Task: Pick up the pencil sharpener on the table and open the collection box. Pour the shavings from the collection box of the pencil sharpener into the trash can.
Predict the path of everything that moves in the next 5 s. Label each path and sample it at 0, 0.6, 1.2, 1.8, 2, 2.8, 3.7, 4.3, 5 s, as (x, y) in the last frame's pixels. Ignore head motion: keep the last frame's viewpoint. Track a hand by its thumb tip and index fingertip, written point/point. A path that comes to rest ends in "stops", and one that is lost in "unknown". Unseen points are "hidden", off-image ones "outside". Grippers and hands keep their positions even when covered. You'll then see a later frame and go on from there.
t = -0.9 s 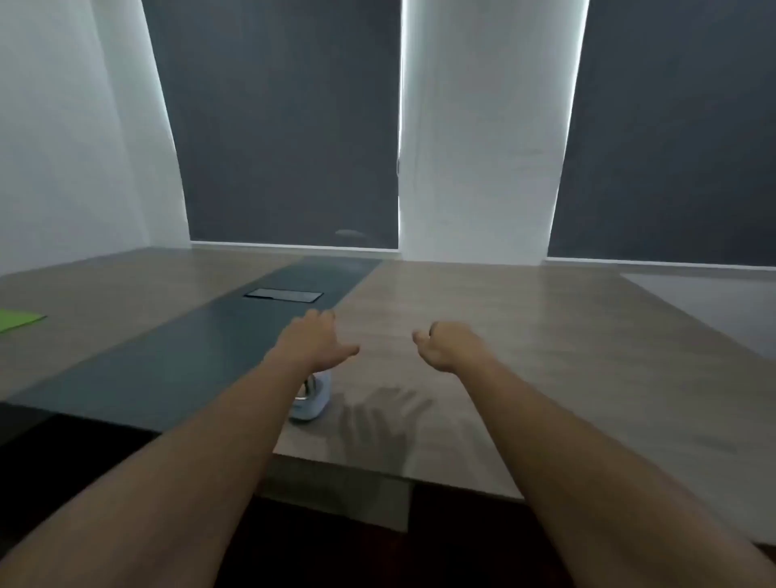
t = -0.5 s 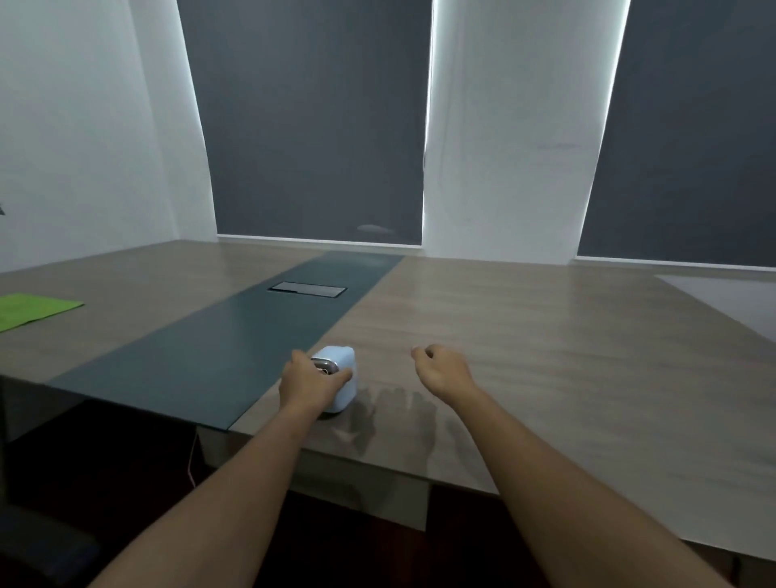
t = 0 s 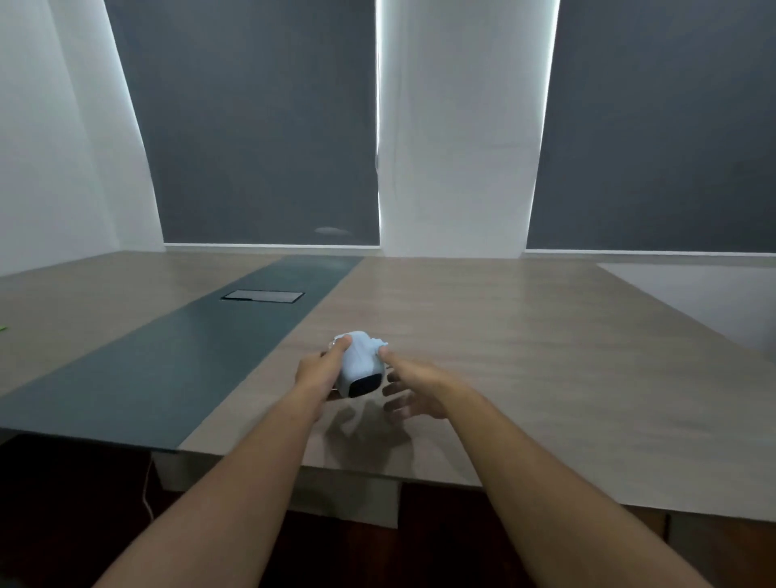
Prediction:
light blue pencil sharpener: (359, 364) (422, 352) (422, 377) stops
translucent shavings collection box: hidden (467, 361) (515, 370) outside outside outside outside outside outside
left hand: (351, 337)/(346, 354) (422, 332)/(409, 337) (447, 369)/(410, 349) outside/(769, 413) outside outside outside outside outside
right hand: (379, 347)/(383, 378) (480, 346)/(473, 359) (524, 372)/(532, 360) outside outside outside outside outside outside

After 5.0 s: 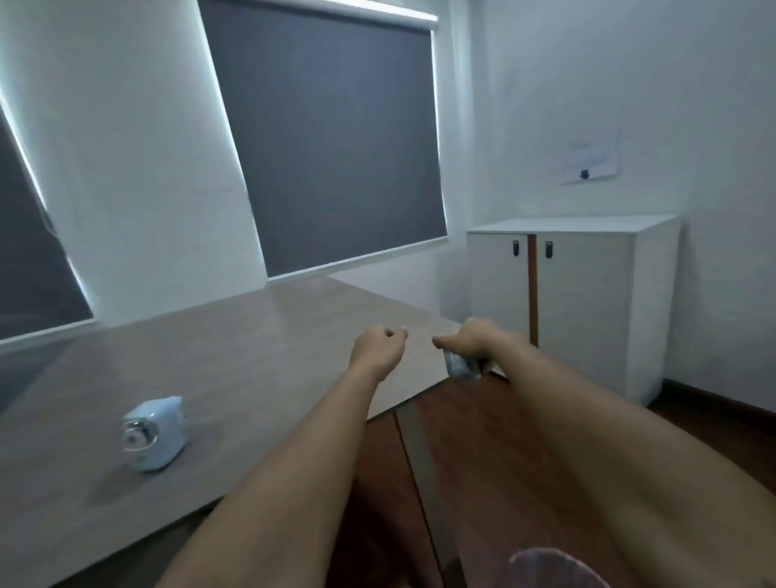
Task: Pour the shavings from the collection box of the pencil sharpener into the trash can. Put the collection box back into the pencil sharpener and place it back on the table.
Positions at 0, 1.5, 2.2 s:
light blue pencil sharpener: (155, 433) (150, 414) (130, 422)
translucent shavings collection box: (461, 364) (189, 387) hidden
left hand: (402, 329)/(403, 350) (121, 389)/(127, 414) (105, 399)/(95, 425)
right hand: (432, 338)/(461, 355) (189, 365)/(197, 382) (171, 376)/(150, 418)

